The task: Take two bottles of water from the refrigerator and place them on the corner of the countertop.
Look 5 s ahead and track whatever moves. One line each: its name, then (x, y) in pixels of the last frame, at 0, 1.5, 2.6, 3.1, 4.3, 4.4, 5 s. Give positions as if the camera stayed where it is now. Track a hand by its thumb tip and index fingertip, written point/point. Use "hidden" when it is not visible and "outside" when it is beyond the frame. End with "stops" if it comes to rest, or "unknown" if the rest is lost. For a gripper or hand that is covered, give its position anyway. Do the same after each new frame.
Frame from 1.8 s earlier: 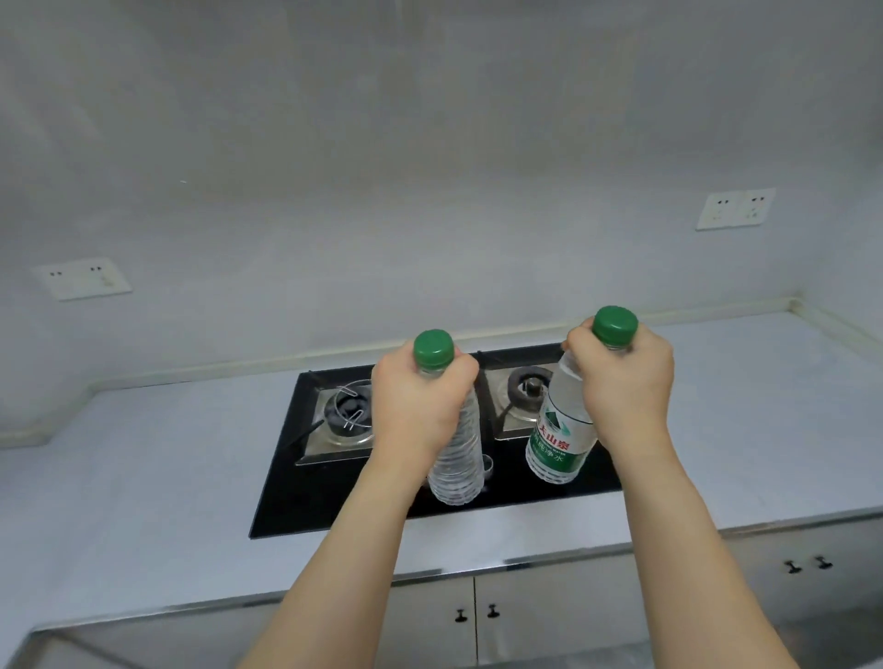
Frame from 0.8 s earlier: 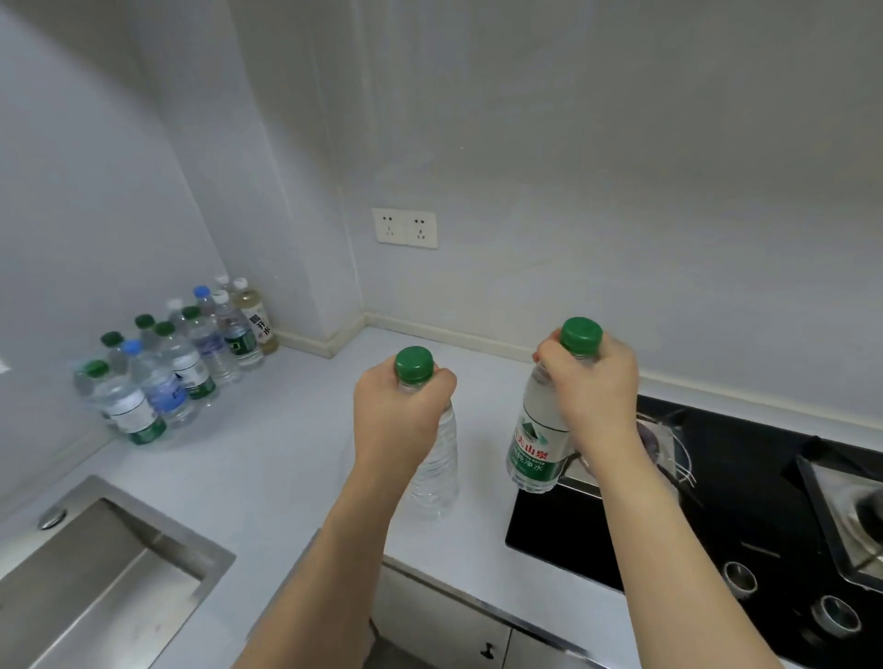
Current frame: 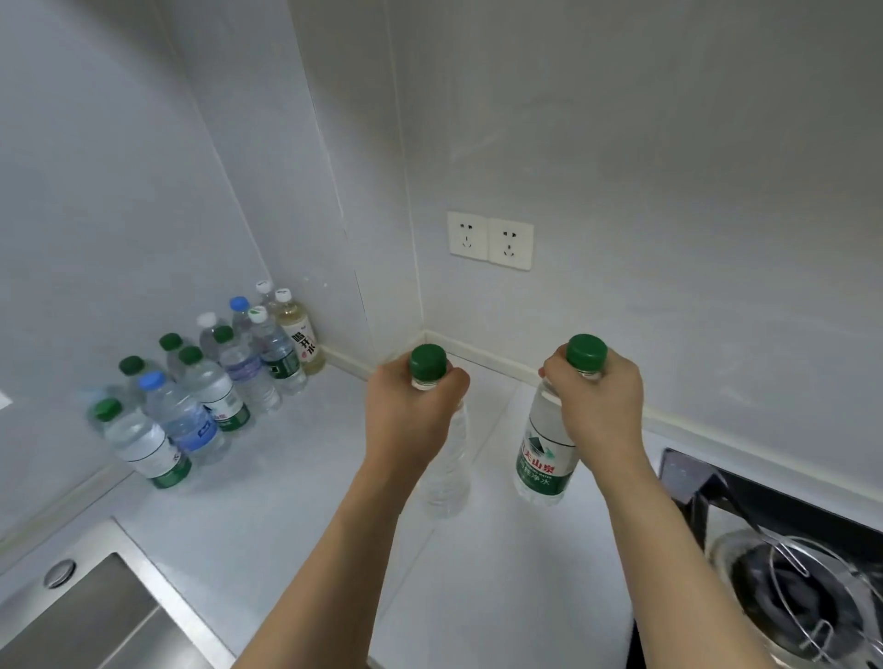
unlabeled clear bottle with green cap: (441, 439) (263, 352) (292, 356) (290, 355) hidden hidden hidden
green-capped bottle with green and white label: (557, 428) (315, 340) (311, 332) (312, 335) hidden hidden hidden
left hand: (455, 377)/(448, 388) (303, 373)/(276, 347) (318, 377)/(299, 367) (330, 384)/(303, 390) unknown
right hand: (550, 362)/(552, 372) (299, 318)/(309, 320) (289, 313)/(311, 325) (362, 358)/(375, 352) unknown

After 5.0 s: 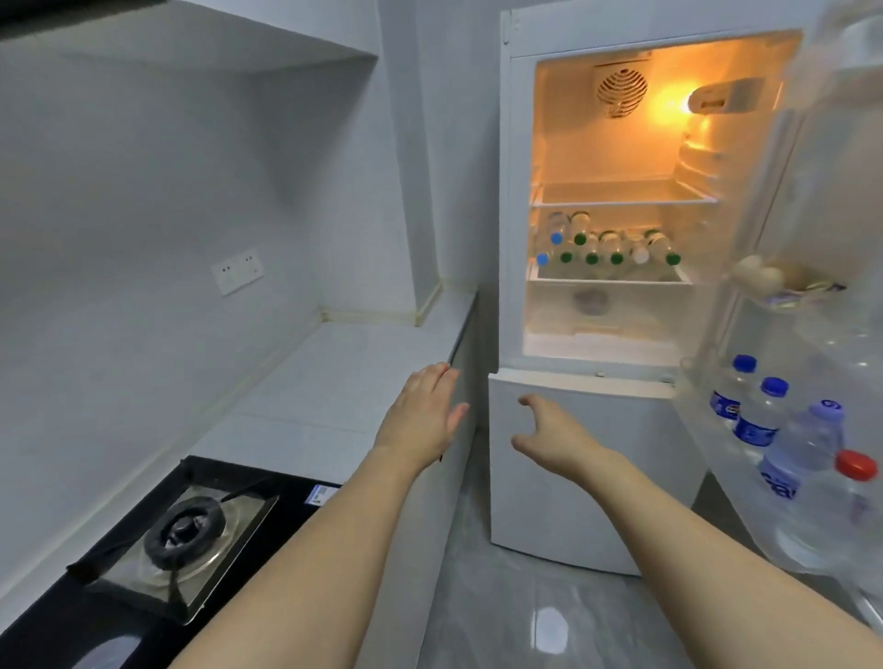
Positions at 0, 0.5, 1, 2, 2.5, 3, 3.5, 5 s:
green-capped bottle with green and white label: (581, 228) (581, 228) (581, 228) (586, 218) (603, 219) (603, 221) (615, 227) (614, 236)
left hand: (462, 402)/(452, 371) (521, 300)/(518, 277) (567, 250)/(563, 238) (568, 232)/(556, 239) (577, 234)/(568, 244) (577, 218)/(569, 218) (576, 202)/(562, 207) (563, 214)/(561, 224)
right hand: (516, 435)/(522, 397) (567, 322)/(574, 301) (606, 268)/(610, 254) (589, 233)/(586, 234) (609, 225)/(622, 232) (613, 211)/(616, 217) (620, 206)/(629, 213) (616, 210)/(618, 219)

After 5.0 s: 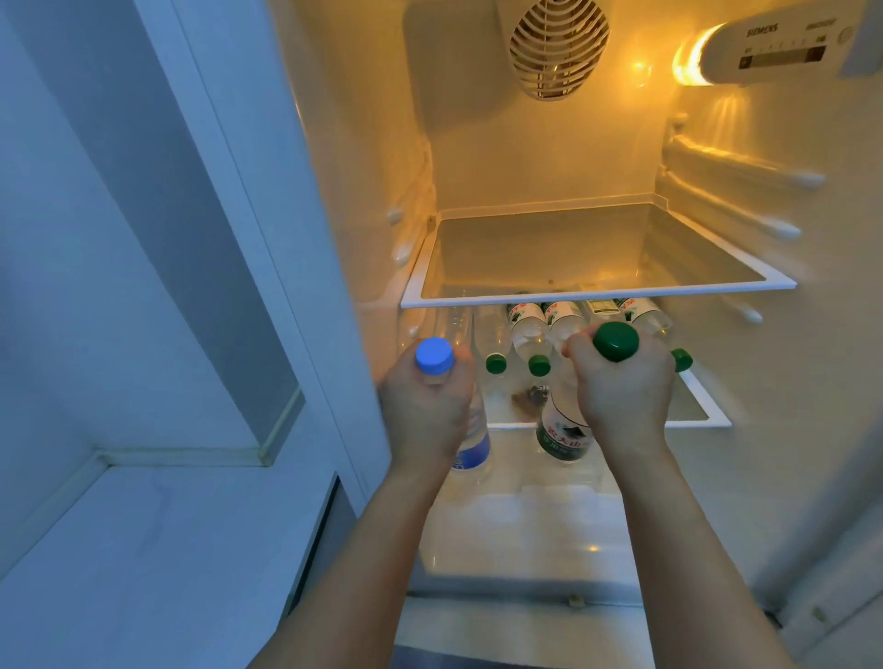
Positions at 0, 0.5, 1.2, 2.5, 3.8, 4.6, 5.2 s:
blue-capped bottle with blue label: (455, 411) (377, 575) hidden hidden hidden hidden hidden
green-capped bottle with green and white label: (579, 400) (521, 516) outside hidden hidden hidden hidden
left hand: (454, 349)/(451, 376) (389, 469)/(379, 492) unknown
right hand: (575, 331)/(582, 352) (500, 425)/(517, 452) outside unknown

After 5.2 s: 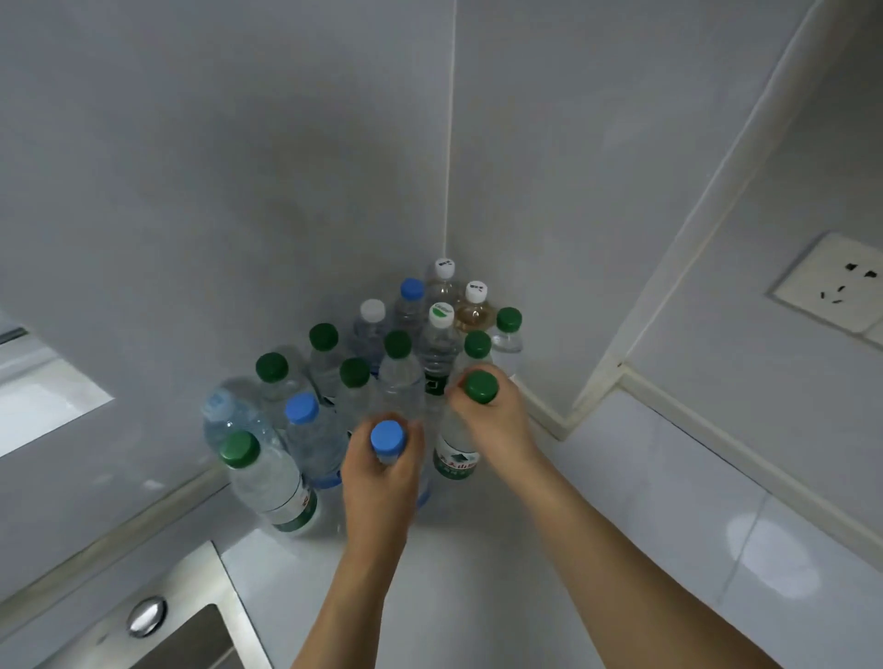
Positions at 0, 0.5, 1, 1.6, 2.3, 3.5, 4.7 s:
blue-capped bottle with blue label: (402, 469) (397, 462) (401, 466) (395, 446) (387, 447) hidden hidden
green-capped bottle with green and white label: (464, 429) (440, 424) (437, 429) (430, 413) (429, 419) hidden hidden
left hand: (415, 427)/(409, 431) (434, 465)/(395, 424) (425, 498)/(398, 474) (421, 477)/(394, 456) (490, 524)/(466, 482) unknown
right hand: (450, 392)/(460, 394) (412, 387)/(433, 398) (411, 390)/(433, 418) (405, 367)/(426, 393) (574, 498)/(593, 460) unknown

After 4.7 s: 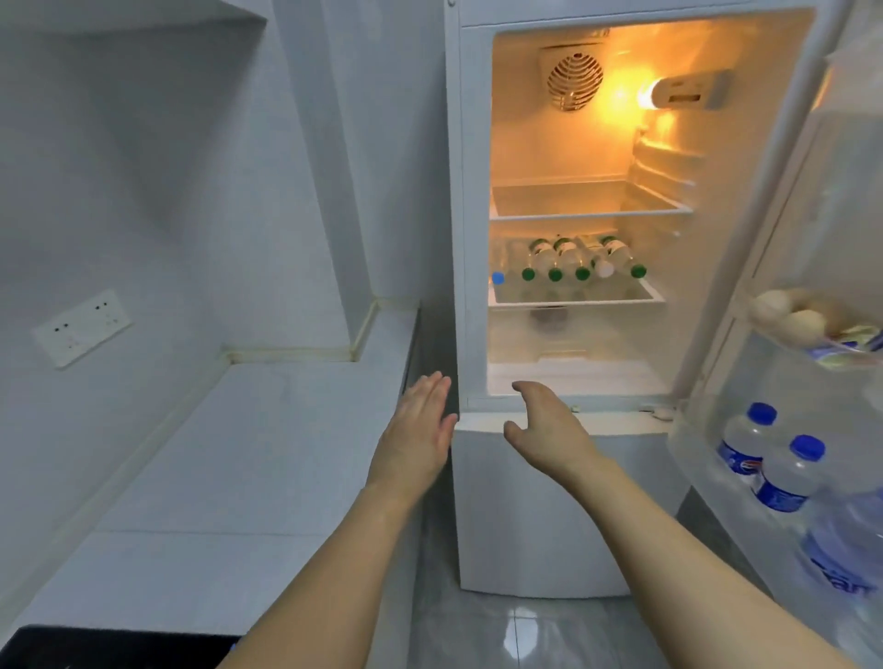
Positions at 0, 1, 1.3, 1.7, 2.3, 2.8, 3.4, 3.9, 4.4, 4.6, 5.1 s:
clear bottle with white cap: (596, 258) (596, 258) (596, 258) (596, 258) (614, 255) (602, 249) (599, 258) (598, 260) (560, 280) (548, 295) (486, 352)
green-capped bottle with green and white label: (622, 257) (622, 257) (622, 257) (622, 257) (651, 252) (660, 238) (656, 242) (654, 247) (634, 264) (616, 281) (555, 328)
left hand: (451, 414)/(444, 376) (591, 269)/(595, 255) (606, 265)/(612, 249) (601, 268)/(616, 252) (623, 269)/(627, 249) (623, 231)/(613, 221) (621, 237)/(609, 236) (614, 245)/(613, 237) (572, 259)/(565, 256) (557, 274)/(552, 273) (497, 327)/(487, 328)
right hand: (510, 420)/(516, 380) (642, 280)/(646, 267) (638, 272)/(646, 264) (632, 275)/(649, 262) (656, 263)/(667, 264) (668, 208)/(680, 213) (660, 211)/(663, 215) (660, 222)/(660, 228) (637, 236)/(646, 241) (618, 249)/(626, 256) (556, 289)/(560, 299)

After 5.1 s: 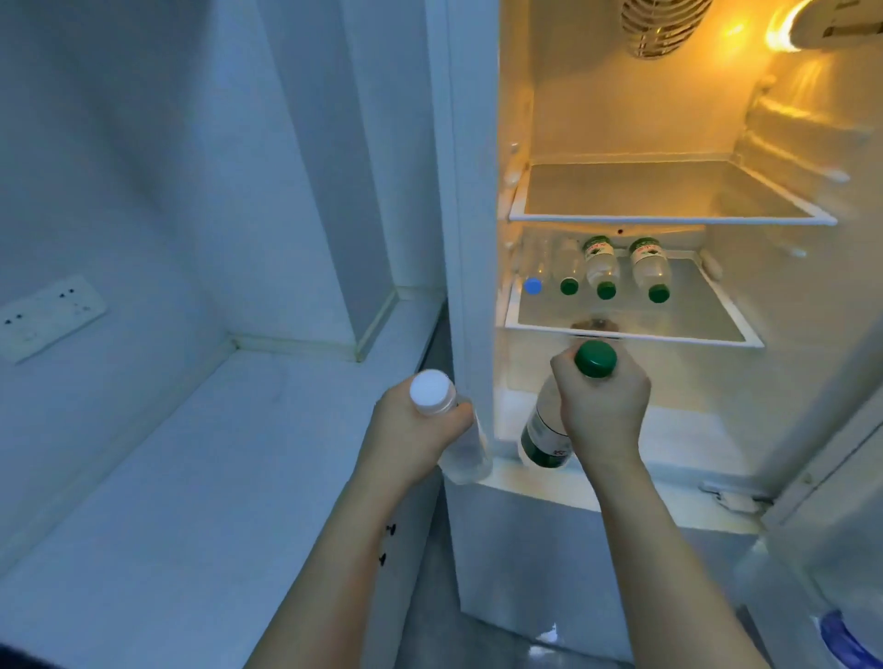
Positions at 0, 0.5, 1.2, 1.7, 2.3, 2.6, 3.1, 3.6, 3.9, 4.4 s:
clear bottle with white cap: (453, 435) (225, 630) hidden hidden hidden hidden hidden hidden hidden hidden
green-capped bottle with green and white label: (560, 411) (359, 539) outside hidden hidden hidden hidden hidden hidden hidden
left hand: (465, 409)/(454, 404) (234, 593)/(212, 593) unknown
right hand: (566, 355)/(572, 369) (344, 465)/(356, 487) outside unknown

